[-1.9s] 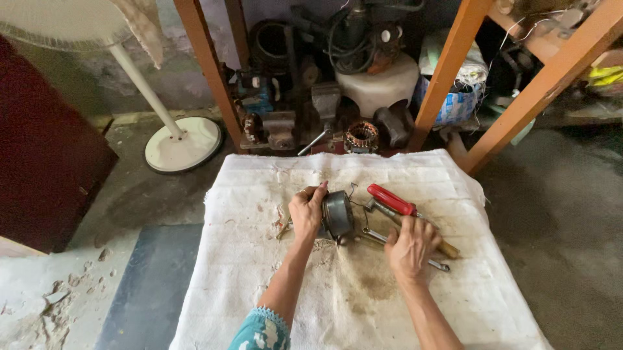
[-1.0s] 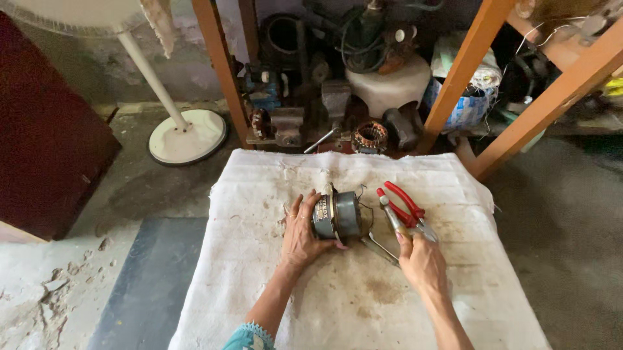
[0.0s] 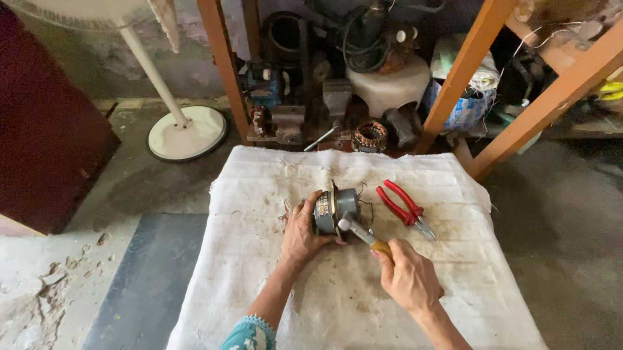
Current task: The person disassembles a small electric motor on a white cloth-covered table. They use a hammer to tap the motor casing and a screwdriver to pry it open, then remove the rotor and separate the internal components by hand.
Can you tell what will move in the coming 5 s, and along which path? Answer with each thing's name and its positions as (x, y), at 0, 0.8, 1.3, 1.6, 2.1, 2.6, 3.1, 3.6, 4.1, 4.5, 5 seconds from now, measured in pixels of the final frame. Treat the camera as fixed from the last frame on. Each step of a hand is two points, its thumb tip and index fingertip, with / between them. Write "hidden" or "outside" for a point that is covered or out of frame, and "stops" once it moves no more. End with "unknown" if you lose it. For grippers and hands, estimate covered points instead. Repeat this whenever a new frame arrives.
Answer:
small grey electric motor: (336, 211) (342, 210) (353, 216) (347, 212) (354, 214) (341, 208) (336, 209) (348, 211) stops
wooden-handled hammer: (380, 247) (405, 247) (406, 249) (402, 250) (391, 253) (369, 254) (374, 257) (318, 274) (304, 261) stops
left hand: (340, 243)/(320, 190) (330, 240)/(336, 195) (339, 235)/(339, 194) (326, 236)/(326, 192) (334, 232)/(335, 203) (330, 235)/(319, 210) (331, 239)/(328, 210) (340, 239)/(332, 209) (342, 236)/(332, 204) (339, 238)/(330, 205) (337, 238)/(329, 207)
right hand: (376, 250)/(387, 252) (401, 240)/(394, 250) (398, 244)/(393, 251) (392, 248)/(394, 258) (378, 257)/(388, 261) (364, 269)/(374, 259) (366, 271)/(377, 268) (315, 287)/(327, 274) (304, 269)/(307, 268) (304, 267)/(309, 260) (303, 268)/(308, 262)

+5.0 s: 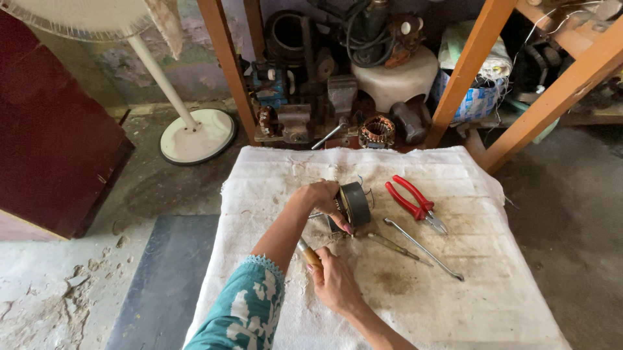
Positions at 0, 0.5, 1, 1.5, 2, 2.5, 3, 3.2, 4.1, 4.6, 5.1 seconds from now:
wooden-handled hammer: (311, 257) (310, 258) (310, 256) (322, 249) (311, 259) (308, 259) (308, 260) (314, 256) stops

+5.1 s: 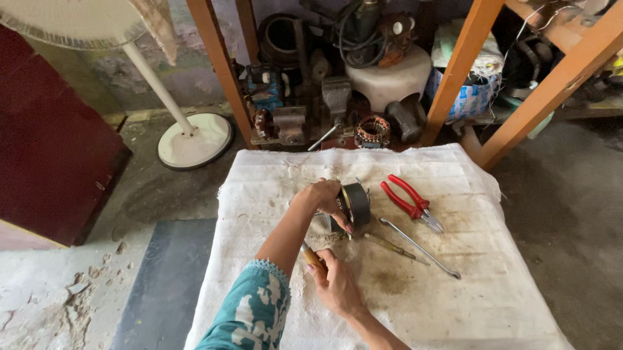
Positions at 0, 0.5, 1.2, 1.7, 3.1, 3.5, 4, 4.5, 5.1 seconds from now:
small grey electric motor: (351, 206) (351, 206) (353, 206) (353, 206) (343, 210) (333, 224) (333, 230) (330, 229) (327, 231)
wooden-handled hammer: (311, 258) (306, 262) (301, 274) (305, 268) (411, 252) (408, 249) (416, 260) stops
left hand: (347, 233)/(338, 200) (345, 234)/(335, 201) (347, 233)/(337, 199) (348, 233)/(340, 203) (327, 239)/(325, 201) (321, 246)/(317, 206) (326, 249)/(320, 206) (318, 251)/(302, 205) (315, 254)/(298, 206)
right hand: (310, 266)/(315, 261) (307, 268)/(311, 265) (304, 279)/(305, 277) (305, 273)/(306, 265) (412, 260)/(413, 250) (402, 247)/(410, 237) (365, 227)/(362, 218) (364, 228)/(364, 228) (321, 251)/(352, 208)

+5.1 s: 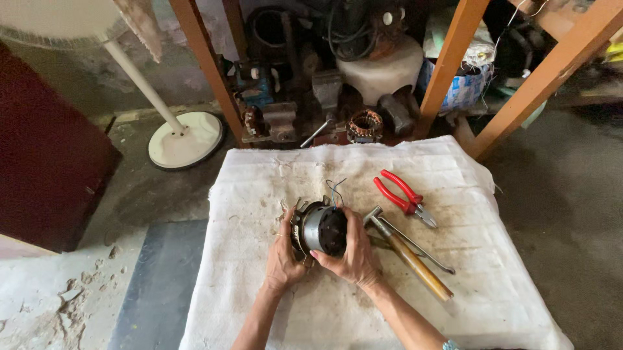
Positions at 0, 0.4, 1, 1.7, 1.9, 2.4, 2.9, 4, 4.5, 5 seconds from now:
small grey electric motor: (319, 230) (318, 232) (318, 230) (320, 227) (323, 222) (325, 221) (342, 218) stops
wooden-handled hammer: (409, 256) (409, 256) (409, 256) (409, 256) (412, 260) (418, 257) (423, 255) stops
left hand: (309, 254)/(290, 206) (306, 258)/(284, 212) (309, 253)/(287, 213) (318, 243)/(294, 219) (337, 234)/(294, 213) (335, 240)/(300, 210) (323, 222)/(330, 214) (302, 205)/(331, 206) (306, 210)/(328, 209) (315, 213)/(327, 214)
right hand: (314, 252)/(344, 206) (318, 250)/(340, 207) (336, 212)/(340, 213) (375, 234)/(385, 220) (377, 238)/(384, 232) (392, 229)/(396, 211) (379, 218)/(358, 219) (373, 204)/(362, 226) (378, 208)/(361, 220) (377, 211)/(355, 225)

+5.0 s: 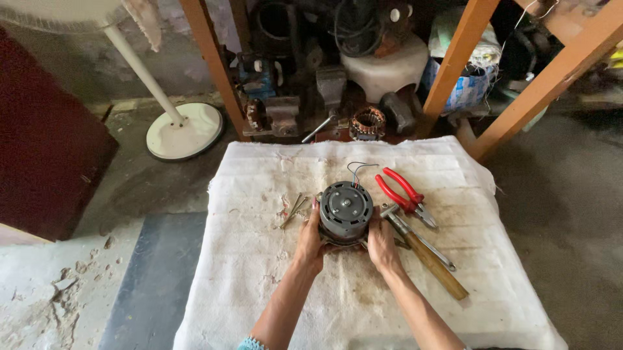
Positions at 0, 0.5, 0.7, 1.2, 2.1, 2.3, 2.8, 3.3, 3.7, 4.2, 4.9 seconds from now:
left hand: (315, 208)/(326, 210) (315, 209)/(331, 208) (316, 214)/(331, 214) (305, 215)/(316, 215) (310, 213)/(322, 215) (310, 211)/(323, 213) (309, 212)/(322, 212) (314, 215)/(329, 209) (313, 214)/(329, 209) (312, 213)/(325, 216) (323, 210)/(315, 194)
right hand: (377, 208)/(355, 222) (376, 208)/(360, 228) (374, 210)/(360, 232) (315, 241)/(362, 186) (318, 237)/(351, 192) (318, 237)/(351, 191) (315, 240)/(355, 185) (314, 233)/(358, 186) (314, 234)/(357, 186) (314, 232)/(355, 185) (337, 238)/(379, 182)

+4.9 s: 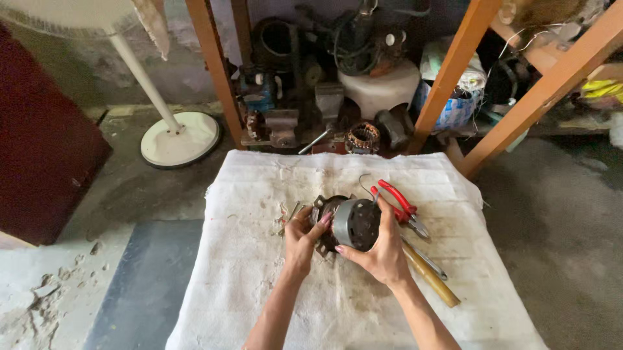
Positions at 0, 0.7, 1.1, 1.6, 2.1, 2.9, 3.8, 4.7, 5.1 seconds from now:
small grey electric motor: (346, 224) (341, 227) (348, 243) (354, 243) (354, 244) (356, 240) (339, 230) (333, 224) (335, 222)
wooden-handled hammer: (421, 266) (421, 266) (421, 266) (421, 266) (421, 266) (421, 266) (421, 266) (411, 258) (387, 253)
left hand: (324, 221)/(317, 207) (337, 220)/(326, 196) (351, 244)/(357, 211) (346, 237)/(345, 210) (376, 272)/(327, 238) (370, 247)/(329, 243) (343, 240)/(323, 226) (341, 253)/(307, 205) (342, 246)/(314, 217)
right hand: (339, 247)/(378, 195) (327, 265)/(387, 225) (356, 295)/(373, 265) (394, 233)/(397, 222) (384, 232)/(374, 225) (385, 229)/(375, 222) (370, 241)/(367, 226) (404, 266)/(414, 252) (389, 259)/(392, 245)

